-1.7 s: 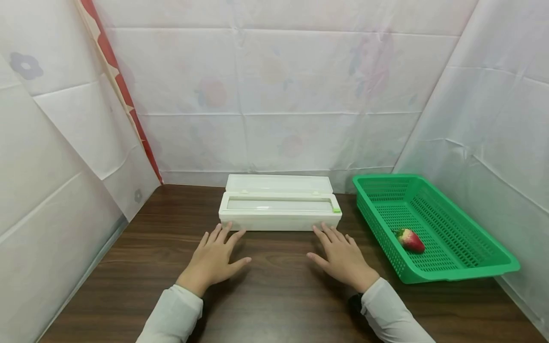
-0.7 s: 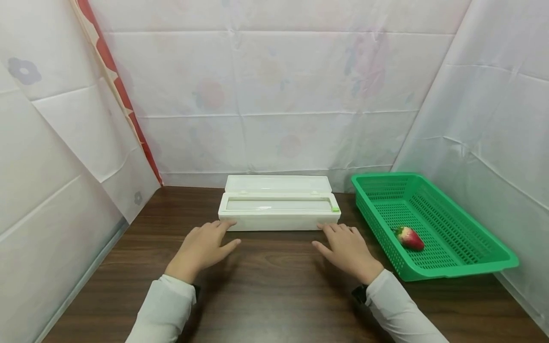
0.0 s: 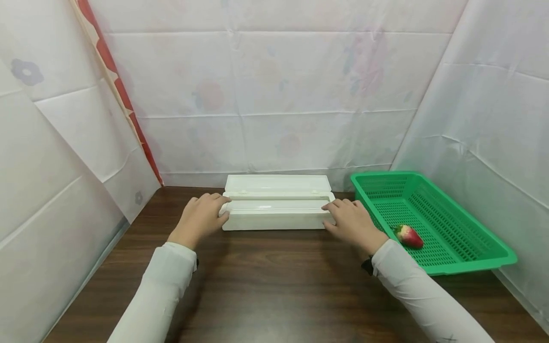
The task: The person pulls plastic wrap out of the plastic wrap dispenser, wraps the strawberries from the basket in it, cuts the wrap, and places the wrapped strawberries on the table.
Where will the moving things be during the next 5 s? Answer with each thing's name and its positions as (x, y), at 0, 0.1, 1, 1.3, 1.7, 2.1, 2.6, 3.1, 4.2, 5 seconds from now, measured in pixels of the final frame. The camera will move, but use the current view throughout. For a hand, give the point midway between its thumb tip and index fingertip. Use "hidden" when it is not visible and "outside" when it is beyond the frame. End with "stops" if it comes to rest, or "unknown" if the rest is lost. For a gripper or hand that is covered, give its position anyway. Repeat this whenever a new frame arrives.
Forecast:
left hand: (221, 207) (222, 207) (225, 209) (226, 209) (225, 207) (223, 206) (223, 207) (225, 206) (231, 203) (231, 200)
right hand: (317, 217) (318, 216) (318, 204) (317, 205) (319, 205) (319, 206) (319, 203) (316, 201) (314, 204) (315, 198)

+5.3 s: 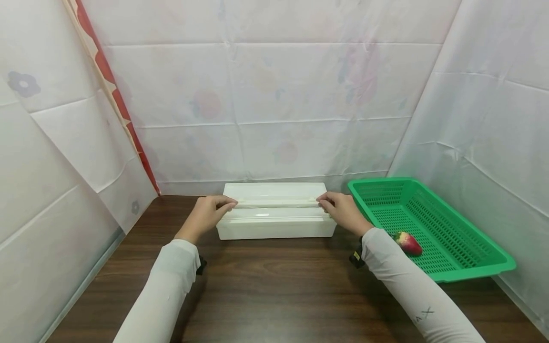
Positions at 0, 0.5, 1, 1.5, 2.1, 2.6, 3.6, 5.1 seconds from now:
clear plastic wrap: (277, 210) (277, 207) (277, 205) (278, 203) (277, 202) (278, 201) (278, 198) (278, 196)
left hand: (228, 205) (226, 202) (225, 201) (223, 197) (222, 195) (222, 195) (221, 191) (219, 189)
right hand: (312, 202) (314, 198) (316, 196) (317, 193) (318, 190) (319, 189) (321, 187) (324, 183)

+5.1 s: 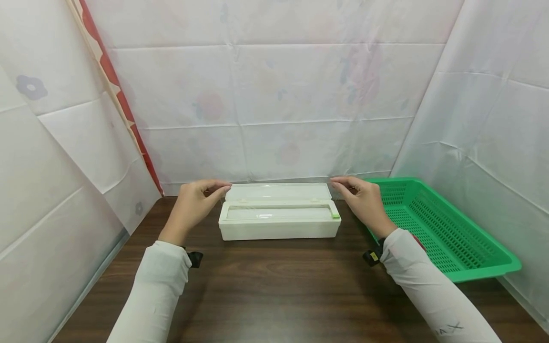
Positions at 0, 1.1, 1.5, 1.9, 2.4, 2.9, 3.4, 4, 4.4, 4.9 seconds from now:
left hand: (222, 189) (220, 186) (219, 186) (219, 185) (219, 184) (218, 181) (217, 179) (216, 176) stops
right hand: (326, 184) (328, 181) (329, 181) (329, 181) (330, 179) (332, 176) (333, 175) (334, 173) stops

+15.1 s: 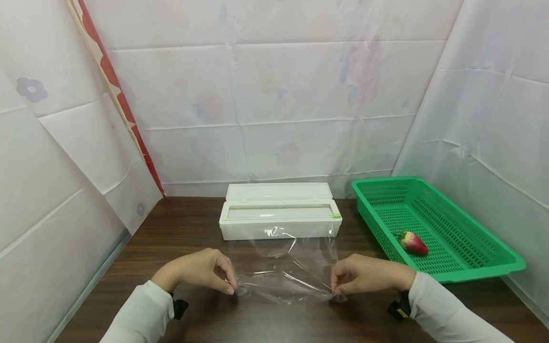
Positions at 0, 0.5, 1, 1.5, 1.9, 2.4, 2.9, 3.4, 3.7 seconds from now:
left hand: (226, 294) (223, 309) (216, 311) (222, 304) (221, 311) (232, 302) (240, 279) (240, 254) (241, 251)
right hand: (330, 296) (332, 308) (334, 313) (330, 310) (334, 317) (328, 305) (326, 291) (330, 273) (343, 252)

